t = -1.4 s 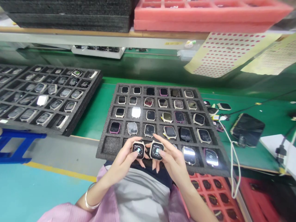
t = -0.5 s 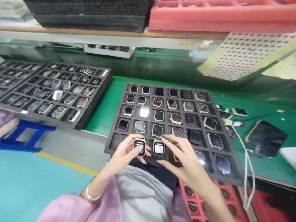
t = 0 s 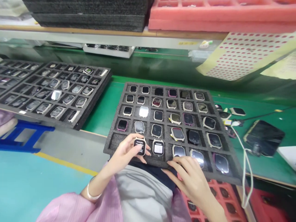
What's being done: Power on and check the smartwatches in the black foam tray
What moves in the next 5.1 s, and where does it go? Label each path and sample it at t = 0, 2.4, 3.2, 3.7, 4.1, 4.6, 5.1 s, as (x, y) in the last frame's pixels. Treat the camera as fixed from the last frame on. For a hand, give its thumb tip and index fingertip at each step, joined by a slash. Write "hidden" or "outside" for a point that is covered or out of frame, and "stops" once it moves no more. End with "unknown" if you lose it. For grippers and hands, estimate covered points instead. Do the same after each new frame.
cream-cased smartwatch: (140, 147) (131, 149) stops
cream-cased smartwatch: (179, 152) (199, 170) (192, 168) (191, 168) (191, 168) (193, 166) (193, 166)
cream-cased smartwatch: (197, 158) (219, 178) (205, 174) stops
left hand: (142, 144)/(143, 138) (195, 168)/(187, 150) (186, 169)/(188, 154) (184, 169)/(187, 156) (184, 169)/(187, 156) (189, 171)/(185, 150) (182, 163)/(183, 149)
right hand: (168, 167)/(168, 164) (225, 181)/(208, 155) (204, 176)/(198, 157) (204, 176)/(197, 157) (203, 178)/(196, 158) (214, 176)/(200, 156) (209, 173)/(201, 152)

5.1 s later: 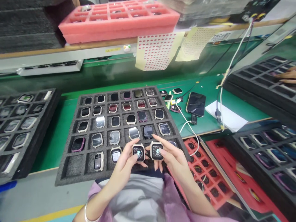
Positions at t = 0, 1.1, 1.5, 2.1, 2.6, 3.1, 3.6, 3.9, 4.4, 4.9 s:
cream-cased smartwatch: (138, 152) (135, 156) (136, 157) (136, 158) (135, 158) (136, 156) (138, 154) (138, 154) (137, 159) (136, 160)
cream-cased smartwatch: (157, 150) (153, 152) (153, 153) (152, 154) (152, 154) (152, 152) (156, 150) (155, 150) (152, 153) (152, 154)
left hand: (138, 152)/(139, 139) (143, 157)/(141, 145) (142, 159)/(141, 146) (142, 160)/(142, 147) (141, 159)/(141, 147) (144, 160)/(141, 144) (137, 154)/(139, 141) (138, 154)/(140, 142) (143, 161)/(142, 149) (143, 161)/(142, 149)
right hand: (159, 149)/(153, 134) (154, 156)/(149, 140) (153, 157)/(148, 143) (153, 158)/(147, 145) (154, 158)/(149, 143) (155, 155)/(150, 139) (158, 149)/(152, 136) (157, 149)/(152, 136) (153, 157)/(148, 143) (153, 159)/(147, 144)

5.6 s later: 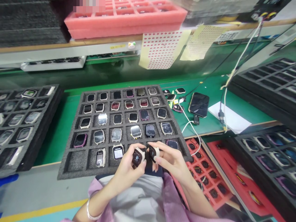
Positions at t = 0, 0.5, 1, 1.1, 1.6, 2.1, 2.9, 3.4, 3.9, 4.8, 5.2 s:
left hand: (144, 161)/(145, 148) (144, 161)/(144, 148) (143, 159)/(143, 146) (145, 158)/(142, 143) (138, 152)/(141, 140) (145, 156)/(141, 141) (144, 160)/(143, 149) (144, 160)/(143, 148) (145, 160)/(144, 148) stops
right hand: (154, 157)/(149, 144) (154, 157)/(150, 143) (155, 156)/(150, 141) (155, 155)/(151, 139) (159, 146)/(154, 135) (159, 149)/(154, 135) (155, 156)/(151, 142) (154, 157)/(149, 143) (154, 158)/(150, 143) (153, 160)/(149, 147) (153, 159)/(149, 146)

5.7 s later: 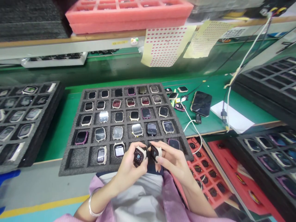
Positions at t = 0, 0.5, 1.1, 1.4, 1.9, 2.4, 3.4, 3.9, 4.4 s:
cream-cased smartwatch: (139, 155) (140, 152) (142, 151) (141, 150) (139, 156) (139, 155) (140, 161) (140, 160) (141, 159)
cream-cased smartwatch: (156, 152) (156, 150) (159, 149) (157, 148) (157, 150) (156, 153) (159, 158) stops
left hand: (145, 159)/(145, 147) (147, 157)/(144, 140) (141, 151)/(143, 137) (144, 152)/(143, 138) (146, 157)/(144, 146) (146, 157)/(145, 145) (148, 160)/(144, 149) unknown
right hand: (156, 157)/(152, 142) (158, 153)/(153, 138) (161, 147)/(156, 132) (161, 148)/(155, 132) (157, 154)/(153, 140) (157, 156)/(152, 143) (159, 163)/(152, 147) (160, 169)/(151, 148) (162, 163)/(152, 142)

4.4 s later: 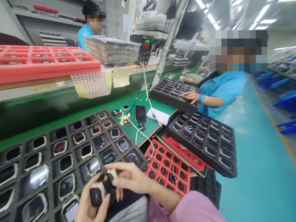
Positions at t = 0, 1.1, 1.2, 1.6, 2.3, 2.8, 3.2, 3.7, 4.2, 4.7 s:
cream-cased smartwatch: (98, 194) (95, 186) (97, 190) (96, 188) (97, 190) (101, 189) (99, 188) (98, 189) (96, 189) (93, 190)
cream-cased smartwatch: (111, 178) (112, 169) (113, 172) (111, 172) (112, 174) (114, 173) (113, 173) (113, 175) stops
left hand: (107, 188)/(98, 173) (105, 185)/(99, 170) (105, 186)/(101, 174) (103, 186)/(99, 172) (105, 187)/(102, 174) (108, 185)/(105, 174) (106, 188)/(103, 173) (105, 188)/(103, 174) (104, 186)/(100, 172) (102, 186)/(97, 172)
right hand: (113, 184)/(104, 166) (110, 172)/(104, 160) (109, 176)/(103, 164) (109, 179)/(101, 165) (109, 180)/(102, 168) (111, 179)/(105, 168) (110, 179)/(103, 167) (110, 180)/(102, 169) (109, 181)/(102, 169) (109, 183)/(101, 171)

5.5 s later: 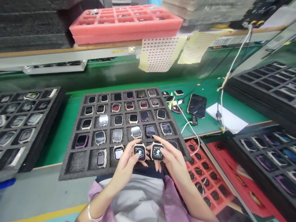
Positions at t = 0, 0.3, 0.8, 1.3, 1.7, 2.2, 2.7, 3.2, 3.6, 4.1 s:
cream-cased smartwatch: (140, 152) (140, 152) (141, 152) (138, 154) (139, 154) (142, 149) (151, 138) (146, 139) (149, 143) (147, 139)
purple-cased smartwatch: (173, 145) (173, 145) (173, 145) (173, 145) (172, 146) (183, 144) (168, 135) (165, 139) (167, 140) (170, 139)
left hand: (140, 151)/(141, 140) (140, 151)/(141, 141) (141, 154)/(141, 139) (142, 152)/(140, 142) (142, 151)/(141, 142) (151, 152)/(145, 137) (161, 140)/(153, 128) (155, 140)/(150, 129) (157, 143)/(155, 135) (156, 141)/(151, 133)
right hand: (161, 147)/(153, 135) (160, 148)/(153, 136) (155, 160)/(155, 135) (167, 149)/(164, 142) (171, 149)/(170, 141) (180, 144)/(177, 139) (176, 136)/(169, 126) (172, 140)/(163, 129) (173, 141)/(165, 130) (177, 142)/(168, 132)

